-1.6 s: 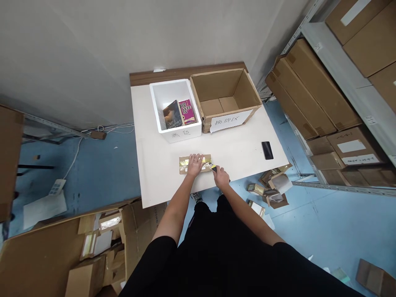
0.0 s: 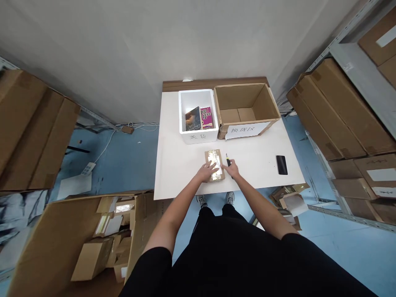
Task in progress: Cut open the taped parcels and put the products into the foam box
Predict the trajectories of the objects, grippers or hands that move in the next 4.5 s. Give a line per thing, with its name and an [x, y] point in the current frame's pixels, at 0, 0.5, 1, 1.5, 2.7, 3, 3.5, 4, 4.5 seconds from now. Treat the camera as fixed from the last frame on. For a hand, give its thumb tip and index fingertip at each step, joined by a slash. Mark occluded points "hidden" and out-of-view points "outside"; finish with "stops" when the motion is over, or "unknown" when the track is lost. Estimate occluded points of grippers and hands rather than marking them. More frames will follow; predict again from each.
small taped cardboard parcel: [214, 165] [207, 166] [208, 167] [207, 166] [208, 168] [208, 168] [207, 170] [201, 166] [199, 166]
yellow and black utility knife: [228, 162] [224, 154] [228, 168] [228, 169] [226, 172] [235, 172] [241, 161] [242, 169] [242, 169]
left hand: [209, 178]/[219, 170] [217, 176]/[217, 165] [215, 178]/[215, 164] [217, 177]/[216, 166] [217, 165]/[215, 159] [217, 165]/[215, 159] [215, 167]/[212, 161] [199, 166]/[195, 160] [186, 169]/[180, 159]
right hand: [221, 164]/[228, 162] [218, 161]/[224, 155] [227, 169]/[229, 172] [226, 170]/[232, 174] [225, 173]/[228, 172] [233, 173]/[235, 173] [240, 162]/[241, 162] [208, 157]/[216, 152] [200, 167]/[207, 155]

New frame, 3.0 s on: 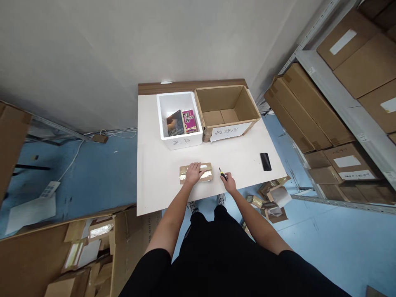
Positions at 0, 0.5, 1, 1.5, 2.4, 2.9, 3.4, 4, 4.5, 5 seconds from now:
small taped cardboard parcel: [196, 173] [196, 175] [189, 172] [185, 173] [189, 173] [184, 172] [176, 177] [174, 176] [161, 178] [159, 180]
yellow and black utility knife: [223, 175] [229, 162] [230, 170] stops
small orange and blue product pack: hidden hidden hidden [186, 171] [186, 171] [186, 171] [176, 174] [173, 175] [202, 165] [208, 174]
clear plastic wrapper: hidden hidden hidden hidden hidden [186, 179] [173, 181] [162, 182] [185, 171] [200, 168]
left hand: [204, 170]/[202, 163] [203, 172]/[200, 165] [186, 173]/[181, 166] [172, 177]/[165, 168] [190, 192]/[188, 190] [183, 191]/[183, 191] [175, 196]/[175, 197] [174, 195]/[175, 195] [160, 198]/[159, 190] [204, 177]/[201, 173]
right hand: [222, 176]/[223, 176] [228, 164]/[229, 164] [195, 162]/[202, 157] [188, 173]/[193, 160] [191, 171]/[186, 167] [185, 166]/[180, 158] [176, 183]/[171, 168] [171, 177]/[170, 176] [203, 162]/[206, 163] [209, 176]/[211, 179]

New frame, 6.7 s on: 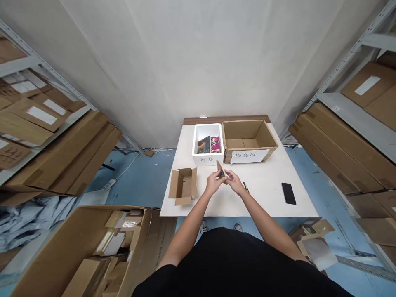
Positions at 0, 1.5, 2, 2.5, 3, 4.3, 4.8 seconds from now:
small taped cardboard parcel: [184, 186] [184, 186] [184, 186] [184, 186] [184, 186] [265, 179] [332, 232]
small orange and blue product pack: [221, 172] [215, 145] stops
clear plastic wrapper: [213, 174] [213, 174] [213, 174] [222, 184] [204, 174] [280, 181] [386, 244]
left hand: [224, 177]/[221, 169] [208, 147]/[206, 141] [210, 162]/[210, 158] [219, 189]/[219, 184] [202, 186]/[203, 183] [269, 192]/[269, 192] [352, 246]/[360, 242]
right hand: [224, 180]/[223, 170] [218, 148]/[220, 142] [225, 162]/[225, 159] [226, 190]/[228, 188] [211, 178]/[213, 178] [272, 197]/[271, 194] [359, 258]/[362, 252]

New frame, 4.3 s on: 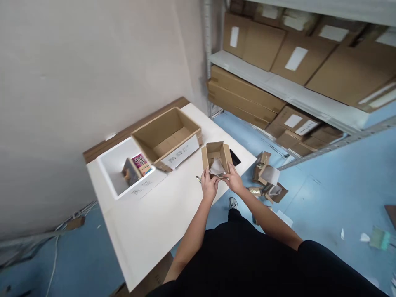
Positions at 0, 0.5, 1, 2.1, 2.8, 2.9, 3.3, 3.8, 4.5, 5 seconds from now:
small taped cardboard parcel: [216, 159] [271, 160] [269, 169] stops
clear plastic wrapper: [217, 167] [288, 159] hidden hidden hidden hidden hidden hidden hidden hidden
left hand: [218, 178]/[218, 178] [281, 171]/[282, 165] [259, 162]/[261, 160] [224, 165]/[224, 161] [222, 161]/[221, 156] [222, 160]/[221, 156] [217, 161]/[216, 156] [185, 187]/[181, 179] outside outside
right hand: [223, 178]/[221, 177] [287, 174]/[286, 169] [267, 157]/[266, 150] [231, 160]/[236, 155] [234, 154]/[237, 149] [232, 150]/[235, 146] [233, 147]/[234, 140] [198, 175]/[196, 165] outside outside

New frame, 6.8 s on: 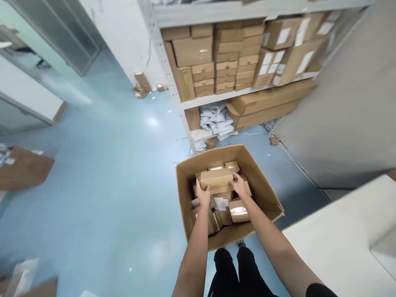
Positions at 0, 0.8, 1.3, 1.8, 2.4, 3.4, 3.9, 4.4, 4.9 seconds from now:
long taped cardboard parcel: [217, 181] [394, 293] outside outside outside outside outside outside outside
right hand: [231, 180]/[230, 174] outside outside outside outside outside outside outside outside

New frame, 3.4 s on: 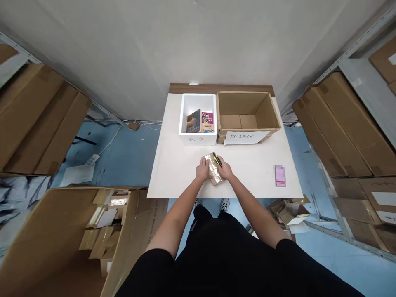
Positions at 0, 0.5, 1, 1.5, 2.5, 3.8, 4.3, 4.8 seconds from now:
yellow and black utility knife: [218, 161] [215, 163] [214, 163] [215, 165] [221, 175] [227, 186] [227, 188] [233, 179]
right hand: [218, 166]/[218, 156] [215, 167]/[213, 158] [214, 167]/[212, 159] [215, 170]/[214, 161] [220, 179]/[218, 170] [228, 195]/[224, 184] [227, 196]/[225, 185] [229, 184]/[232, 178]

